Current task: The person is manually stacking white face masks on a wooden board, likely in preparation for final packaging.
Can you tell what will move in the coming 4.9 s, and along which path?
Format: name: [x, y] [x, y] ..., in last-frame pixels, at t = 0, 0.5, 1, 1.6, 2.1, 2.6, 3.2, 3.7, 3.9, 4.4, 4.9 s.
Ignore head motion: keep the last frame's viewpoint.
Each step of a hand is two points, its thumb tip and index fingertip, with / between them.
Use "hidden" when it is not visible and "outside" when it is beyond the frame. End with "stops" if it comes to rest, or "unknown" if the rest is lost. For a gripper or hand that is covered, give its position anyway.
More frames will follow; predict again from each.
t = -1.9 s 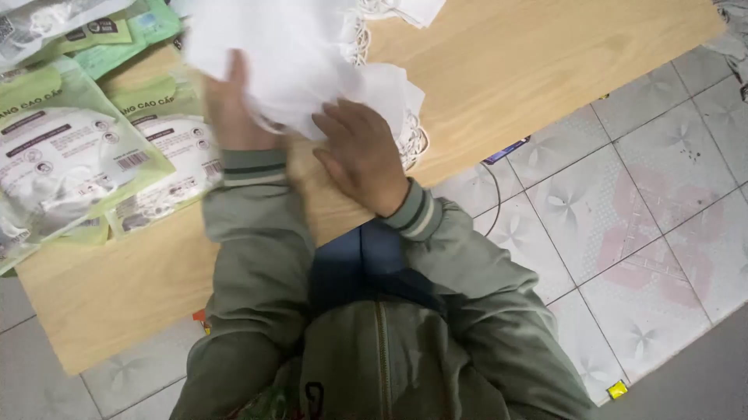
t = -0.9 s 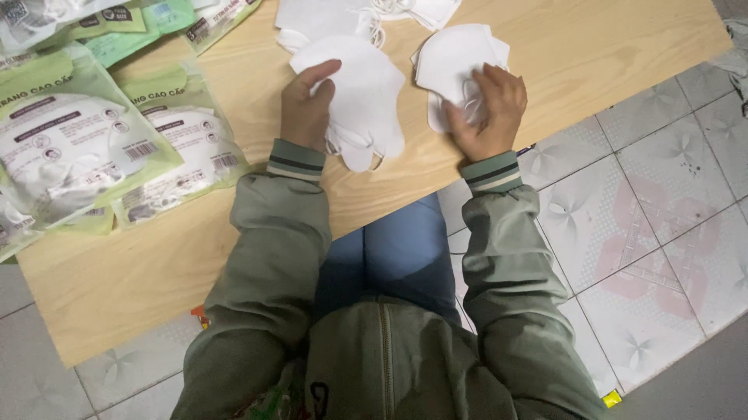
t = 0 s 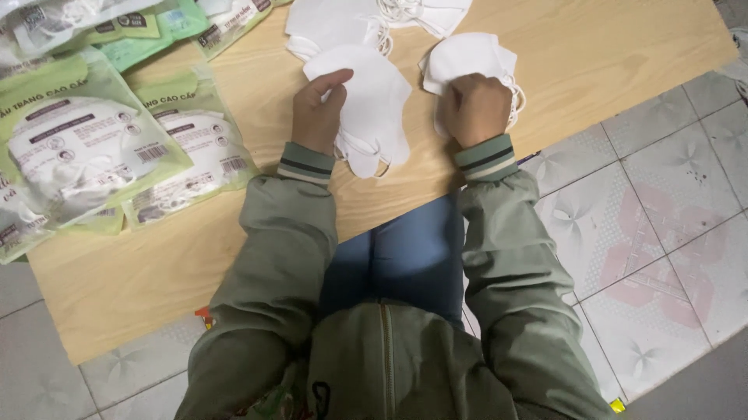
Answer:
stack of white face masks: [367, 111] [372, 125] [375, 116] [373, 120] [373, 122] [373, 125] stops
white face mask: [467, 64] [391, 85] [378, 106] [376, 107] [376, 111] stops
white face mask: hidden hidden [473, 69] [467, 64] [465, 65] [465, 68] [464, 68] [466, 67] [460, 70] [452, 72] [472, 58]
left hand: [340, 92]/[350, 76] [329, 65]/[348, 86] [354, 97]/[353, 56] [348, 96]/[355, 74] [349, 93]/[356, 78] [348, 94]/[354, 81] stops
right hand: [452, 91]/[455, 95] [432, 94]/[431, 87] [454, 102]/[460, 89] [454, 83]/[458, 85] [448, 85]/[449, 83] [446, 96]/[455, 74] [446, 97]/[454, 79] [444, 96]/[449, 86] [426, 93]/[442, 94] [416, 106]/[431, 76] [479, 79]/[482, 64]

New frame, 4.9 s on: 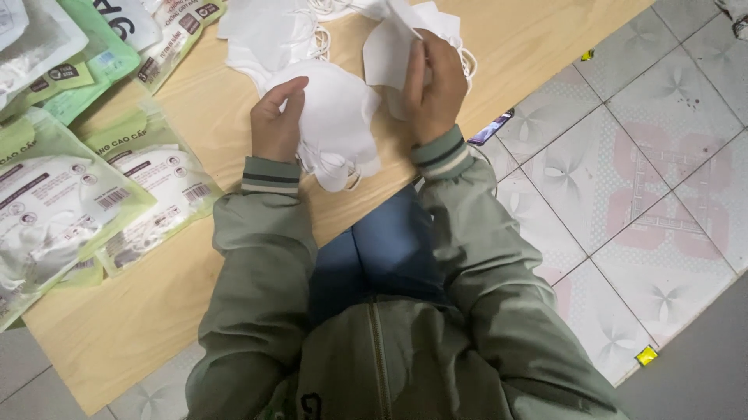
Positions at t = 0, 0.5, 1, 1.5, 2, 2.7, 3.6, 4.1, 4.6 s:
stack of white face masks: [332, 123] [329, 128] [328, 119] [330, 141] [332, 121] [333, 137] [335, 126] [334, 139] [334, 123]
white face mask: [403, 29] [324, 98] [327, 105] hidden hidden hidden hidden hidden hidden
white face mask: hidden [414, 50] [410, 36] [320, 96] [330, 108] hidden hidden hidden hidden
white face mask: hidden hidden hidden [417, 51] [414, 44] [338, 80] [335, 111] hidden hidden
white face mask: hidden hidden hidden hidden hidden [422, 47] [417, 45] [337, 71] [329, 103]
left hand: [300, 94]/[305, 83] [297, 96]/[299, 82] [295, 99]/[301, 81] [291, 86]/[295, 82] [301, 100]/[303, 79] [266, 71]/[295, 90] [301, 102]/[304, 87] [270, 69]/[305, 95] [293, 103]/[270, 57]
right hand: [416, 49]/[414, 32] [368, 76]/[375, 49] [390, 65]/[390, 47] [350, 91]/[346, 97] [405, 86]/[410, 67] [372, 99]/[371, 87] [421, 96]/[419, 94] [394, 104]/[386, 95] [383, 88]/[402, 67]

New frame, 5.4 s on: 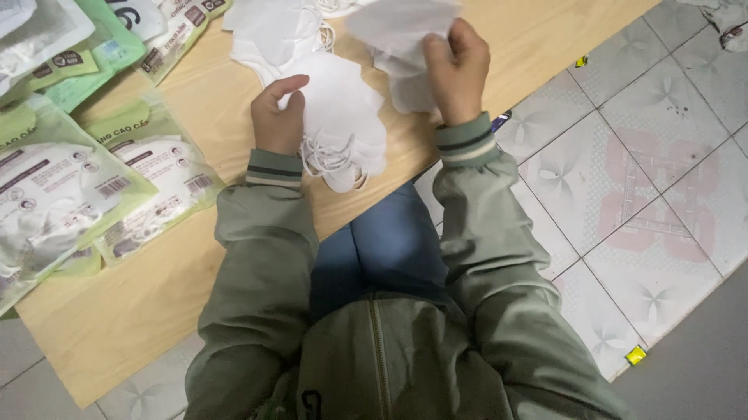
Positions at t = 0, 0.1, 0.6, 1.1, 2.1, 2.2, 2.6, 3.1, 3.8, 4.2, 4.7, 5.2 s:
stack of white face masks: [339, 121] [340, 123] [340, 121] [343, 121] [340, 122] [342, 122] [342, 136] [341, 122] [339, 125] [341, 123] [341, 129] [339, 121]
white face mask: [403, 26] [398, 42] [334, 102] [339, 103] hidden hidden hidden hidden hidden hidden hidden hidden
white face mask: hidden hidden [417, 37] [418, 39] [337, 104] [339, 103] hidden hidden hidden hidden hidden hidden
white face mask: hidden hidden hidden hidden [416, 24] [417, 14] [330, 85] [332, 99] hidden hidden hidden hidden
white face mask: hidden hidden hidden hidden hidden hidden [420, 48] [418, 41] [331, 92] [333, 98] [322, 94] hidden
white face mask: hidden hidden hidden hidden hidden hidden hidden hidden [419, 46] [414, 39] [396, 58] [313, 71]
left hand: [297, 98]/[305, 83] [297, 79]/[305, 77] [300, 90]/[299, 76] [301, 96]/[310, 79] [299, 95]/[309, 85] [297, 94]/[304, 80] [298, 75]/[304, 80] [296, 96]/[256, 43] [301, 82]/[301, 79] [302, 87]/[294, 77] [298, 84]/[293, 67] [280, 75]/[273, 58]
right hand: [434, 42]/[430, 33] [420, 57]/[418, 48] [413, 75]/[419, 51] [450, 38]/[451, 24] [438, 50]/[440, 40] [444, 43]/[446, 26] [364, 107]/[360, 102] [422, 76]/[426, 79] [370, 104]/[366, 106] [419, 79]/[419, 79] [437, 69]/[432, 58] [394, 87]/[403, 64]

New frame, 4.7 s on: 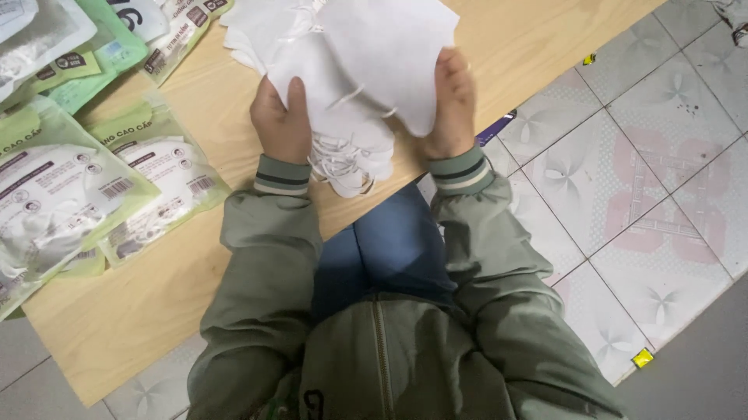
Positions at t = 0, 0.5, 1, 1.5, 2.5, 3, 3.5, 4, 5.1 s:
stack of white face masks: [341, 128] [342, 120] [344, 119] [344, 146] [411, 53] [421, 63] stops
white face mask: [395, 56] [312, 71] [330, 89] hidden hidden hidden hidden hidden hidden
white face mask: hidden [418, 41] [415, 41] [325, 87] [322, 97] [335, 105] hidden hidden hidden
white face mask: hidden hidden hidden hidden hidden [411, 48] [331, 93] [342, 104] hidden
white face mask: hidden hidden hidden hidden hidden hidden [418, 54] [418, 49] [364, 91]
left hand: [297, 84]/[292, 67] [279, 75]/[272, 58] [290, 91]/[294, 66] [296, 78]/[300, 71] [294, 96]/[295, 80] [317, 101]/[299, 64] [283, 77]/[304, 70] [302, 99]/[296, 69] [302, 78]/[319, 92]
right hand: [437, 67]/[431, 56] [394, 86]/[403, 63] [418, 78]/[413, 66] [370, 115]/[365, 100] [384, 101]/[398, 62] [434, 60]/[432, 55] [359, 125]/[356, 106] [430, 77]/[427, 71] [404, 92]/[400, 77]

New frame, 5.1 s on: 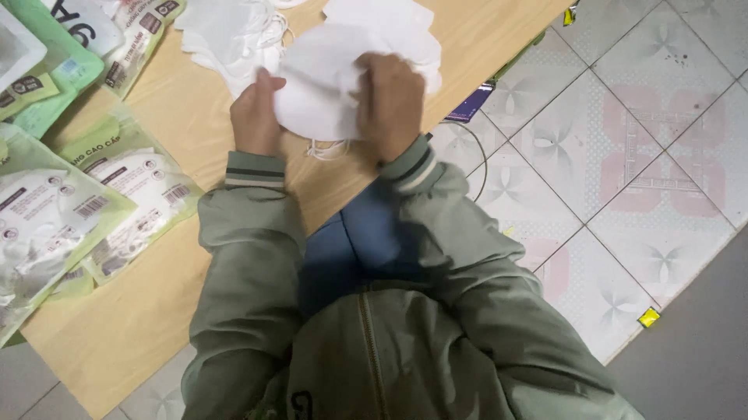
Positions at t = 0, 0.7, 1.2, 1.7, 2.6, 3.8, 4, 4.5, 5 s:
white face mask: [325, 82] [316, 92] [319, 105] hidden hidden hidden hidden hidden hidden
white face mask: hidden [386, 29] [356, 42] [311, 99] hidden hidden hidden hidden hidden
white face mask: hidden hidden hidden [378, 28] [302, 89] hidden hidden hidden hidden
white face mask: hidden hidden hidden hidden [380, 32] [301, 96] [313, 100] [317, 102] hidden
white face mask: hidden hidden hidden hidden hidden [386, 32] [382, 28] [380, 21] [303, 100]
left hand: [261, 74]/[284, 86] [280, 92]/[267, 67] [274, 84]/[277, 81] [277, 99]/[253, 65] [249, 70]/[272, 96] [278, 92]/[276, 84] [278, 100]/[245, 55] [271, 81]/[282, 87] [269, 101]/[257, 76]
right hand: [367, 78]/[359, 63] [406, 62]/[407, 35] [394, 52]/[391, 37] [388, 67]/[382, 43] [335, 120]/[327, 104] [335, 114]/[342, 123] [402, 63]/[398, 47] [378, 62]/[376, 49] [376, 72]/[374, 49]

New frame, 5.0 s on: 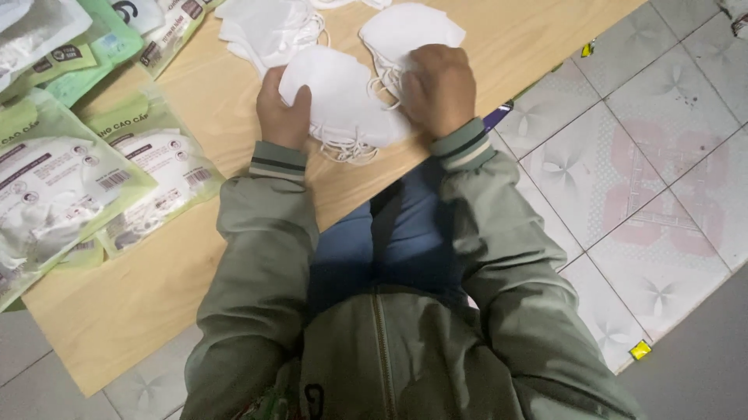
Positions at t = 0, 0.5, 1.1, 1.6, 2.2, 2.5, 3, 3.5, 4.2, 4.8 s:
white face mask: [411, 35] [407, 39] [346, 89] [337, 86] [343, 90] [351, 99] [358, 101] hidden hidden hidden
white face mask: hidden hidden [417, 48] [417, 48] [417, 48] [419, 47] [422, 42] [339, 86] [351, 106] hidden
white face mask: hidden hidden hidden hidden hidden hidden hidden [419, 53] [423, 57] [353, 105]
left hand: [302, 93]/[294, 68] [305, 96]/[312, 83] [310, 71]/[313, 102] [310, 84]/[310, 76] [313, 85]/[314, 75] [316, 92]/[285, 45] [318, 95]/[324, 81] [313, 86]/[313, 79] [309, 89]/[312, 84] [313, 86]/[308, 74]
right hand: [411, 77]/[412, 55] [426, 80]/[421, 62] [344, 130]/[347, 114] [377, 102]/[377, 97] [383, 101]/[385, 93] [433, 71]/[444, 52] [452, 64]/[452, 60] [379, 111]/[380, 96] [473, 46]/[475, 40] [430, 77]/[437, 54]

